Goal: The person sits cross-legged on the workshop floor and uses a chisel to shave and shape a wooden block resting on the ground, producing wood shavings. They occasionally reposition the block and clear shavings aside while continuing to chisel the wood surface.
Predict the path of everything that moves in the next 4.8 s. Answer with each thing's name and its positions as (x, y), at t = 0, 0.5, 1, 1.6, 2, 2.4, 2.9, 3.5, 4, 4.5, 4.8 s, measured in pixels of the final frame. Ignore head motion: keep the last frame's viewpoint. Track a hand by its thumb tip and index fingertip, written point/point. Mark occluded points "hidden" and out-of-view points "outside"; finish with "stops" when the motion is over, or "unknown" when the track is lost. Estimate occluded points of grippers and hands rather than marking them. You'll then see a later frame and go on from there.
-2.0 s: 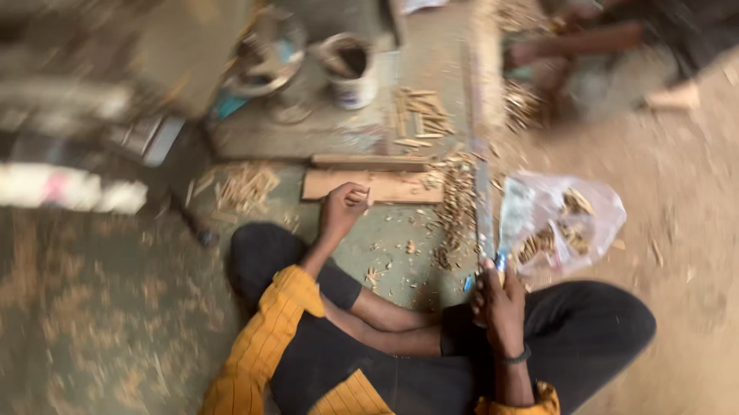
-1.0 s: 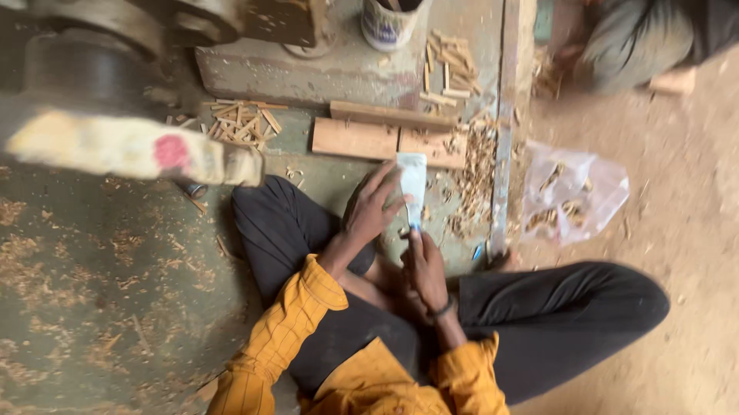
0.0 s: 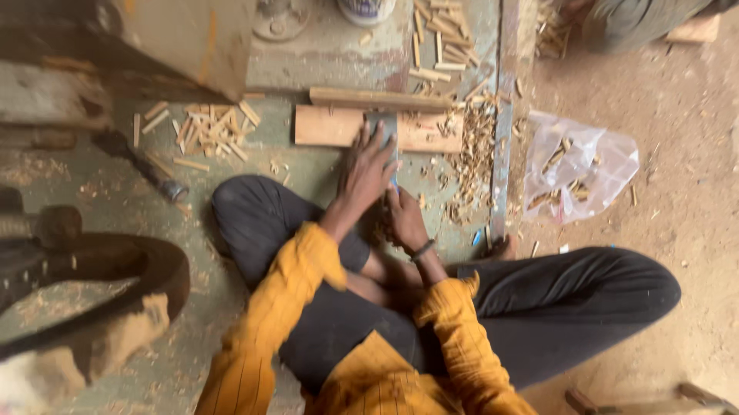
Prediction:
metal scraper with blue collar and wooden handle: (389, 171) (387, 195) (391, 180) (428, 204) (447, 203) (472, 197) (457, 200) (444, 201) (442, 201) (440, 199) (429, 200)
small thin wooden stick: (388, 120) (388, 120) (388, 120) (388, 120) (402, 148) (423, 239) (386, 189) (358, 122) (368, 119) (375, 116) (382, 117)
left hand: (398, 169)/(393, 142) (396, 189)/(392, 162) (400, 170)/(397, 144) (388, 140)/(382, 128) (395, 157)/(392, 150) (414, 250)/(419, 236) (388, 204)/(382, 189) (362, 132)/(359, 124) (375, 133)/(371, 124) (380, 127)/(375, 121) (389, 124)/(379, 114)
right hand: (392, 193)/(388, 209) (389, 213)/(387, 231) (392, 191)/(390, 204) (429, 223)/(413, 241) (426, 222)/(428, 234) (444, 220)/(444, 222) (430, 223)/(430, 225) (421, 225)/(420, 228) (421, 226)/(421, 227) (420, 225)/(419, 228) (420, 223)/(412, 226)

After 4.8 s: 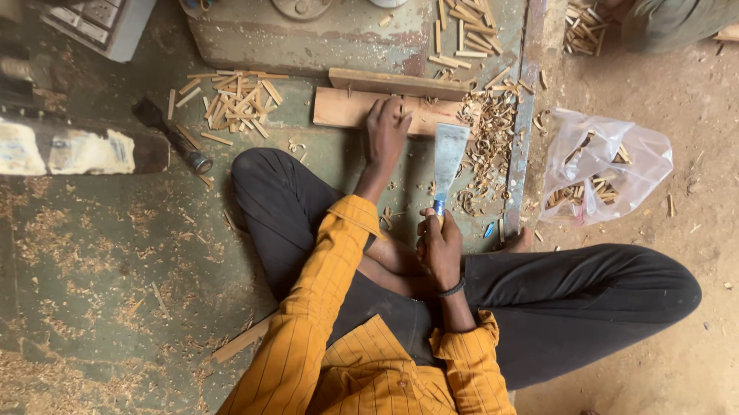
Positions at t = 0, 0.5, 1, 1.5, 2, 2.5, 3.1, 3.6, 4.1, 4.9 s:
metal scraper with blue collar and wooden handle: (442, 189) (402, 185) (403, 164) (393, 182) (402, 162) (436, 189) (458, 199) (563, 208) (541, 216) (520, 206)
small thin wooden stick: (402, 107) (404, 105) (404, 105) (404, 105) (404, 105) (404, 105) (360, 117) hidden hidden hidden
left hand: (408, 113)/(399, 102) (410, 181)/(405, 153) (411, 158)/(408, 132) (401, 172)/(399, 145) (410, 153)/(410, 128) (395, 123)/(390, 110) (363, 122)/(361, 110) (313, 79)/(310, 65) (447, 16)/(465, 5) (359, 112)/(354, 104)
right hand: (432, 211)/(424, 215) (403, 201)/(399, 214) (403, 178)/(398, 191) (395, 195)/(394, 209) (398, 172)/(397, 189) (438, 205)/(423, 222) (446, 214)/(441, 229) (531, 227)/(527, 244) (514, 235)/(511, 247) (500, 226)/(498, 244)

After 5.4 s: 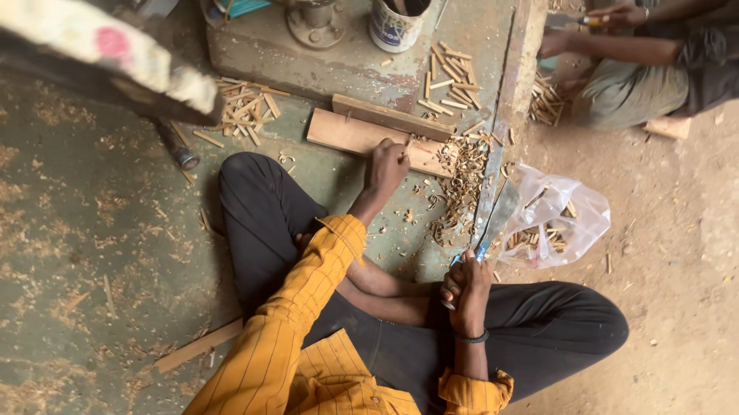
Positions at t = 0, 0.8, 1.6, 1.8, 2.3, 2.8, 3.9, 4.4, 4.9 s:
metal scraper with blue collar and wooden handle: (487, 236) (475, 234) (380, 204) (379, 206) (382, 182) (423, 217) (379, 207) (384, 186) (412, 217)
small thin wooden stick: (408, 143) (390, 139) stops
left hand: (408, 152)/(404, 149) (387, 158)/(372, 117) (380, 194)/(382, 175) (381, 196)/(383, 175) (389, 170)/(392, 149) (383, 152)/(380, 138) (388, 198)/(389, 178) (400, 175)/(402, 152) (372, 153)/(375, 138)
right hand: (472, 253)/(465, 261) (456, 250)/(457, 262) (381, 224)/(372, 231) (379, 224)/(373, 235) (378, 197)/(373, 215) (420, 234)/(402, 246) (379, 222)/(372, 239) (380, 199)/(372, 216) (412, 228)/(395, 244)

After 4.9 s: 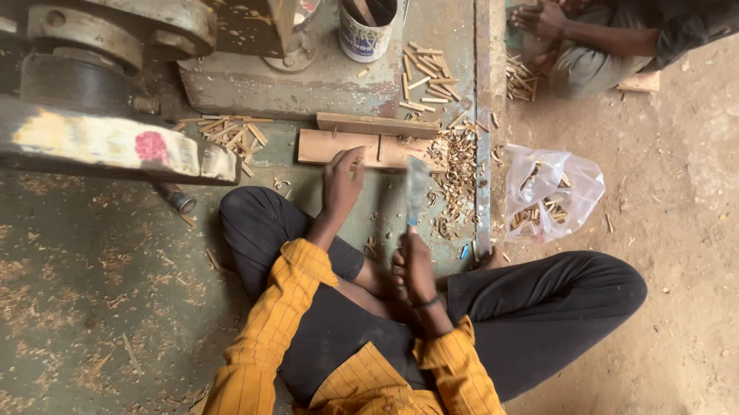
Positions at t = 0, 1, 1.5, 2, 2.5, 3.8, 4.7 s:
metal scraper with blue collar and wooden handle: (413, 216) (510, 224) (516, 221) (500, 228) (497, 222) (388, 215) (382, 208)
small thin wooden stick: hidden hidden hidden hidden (366, 154) (388, 148) (388, 148)
left hand: (363, 161)/(363, 146) (228, 139)/(216, 130) (431, 90)/(437, 80) (468, 73)/(470, 63) (363, 162)/(365, 152) (389, 211)/(388, 191) (390, 199)/(387, 176)
right hand: (415, 227)/(401, 245) (509, 238)/(493, 247) (516, 244)/(492, 251) (502, 244)/(481, 252) (497, 236)/(480, 247) (394, 232)/(389, 251) (387, 224)/(381, 244)

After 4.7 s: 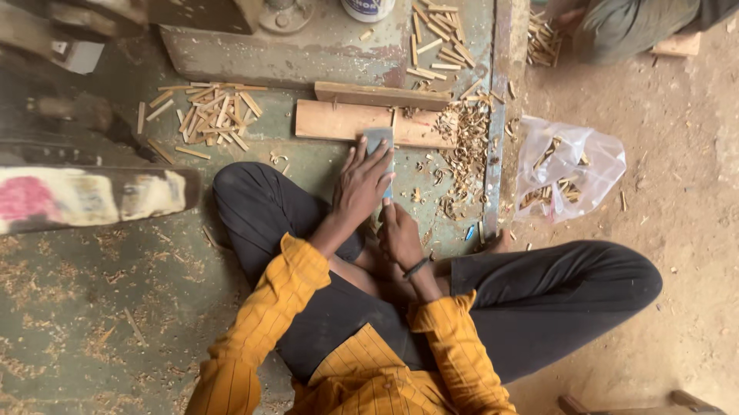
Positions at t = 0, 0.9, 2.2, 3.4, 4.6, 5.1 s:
metal scraper with blue collar and wooden handle: (385, 184) (392, 159) (455, 192) (430, 185) (387, 164) (391, 181)
small thin wooden stick: (393, 119) hidden (415, 206) (392, 118) stops
left hand: (393, 175)/(391, 150) (400, 151)/(399, 127) (401, 214)/(406, 193) (364, 126)/(367, 115) (393, 152)/(396, 128) (397, 170)/(398, 142)
right hand: (390, 202)/(384, 222) (392, 165)/(386, 186) (421, 208)/(431, 208) (423, 212)/(418, 212) (390, 173)/(383, 195) (394, 199)/(389, 220)

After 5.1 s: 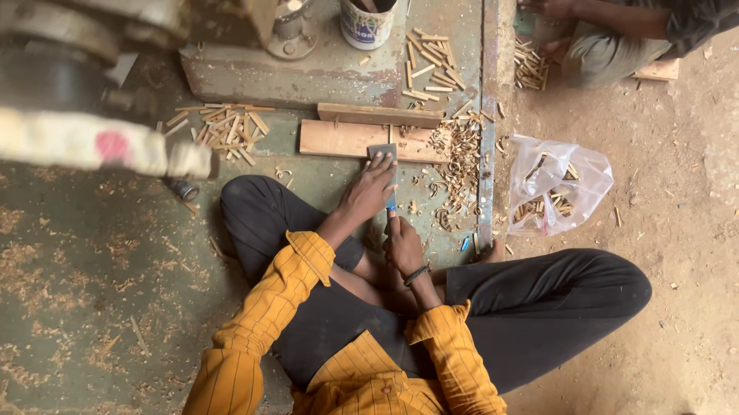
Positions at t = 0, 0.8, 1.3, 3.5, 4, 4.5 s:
metal scraper with blue collar and wooden handle: (389, 195) (411, 219) (489, 244) hidden hidden (605, 299)
small thin wooden stick: (390, 135) (390, 135) (419, 164) hidden hidden hidden
left hand: (395, 185)/(396, 159) (401, 180)/(405, 162) (416, 167)/(412, 164) unknown
right hand: (393, 212)/(388, 232) (415, 236)/(407, 258) (456, 268)/(461, 274) unknown

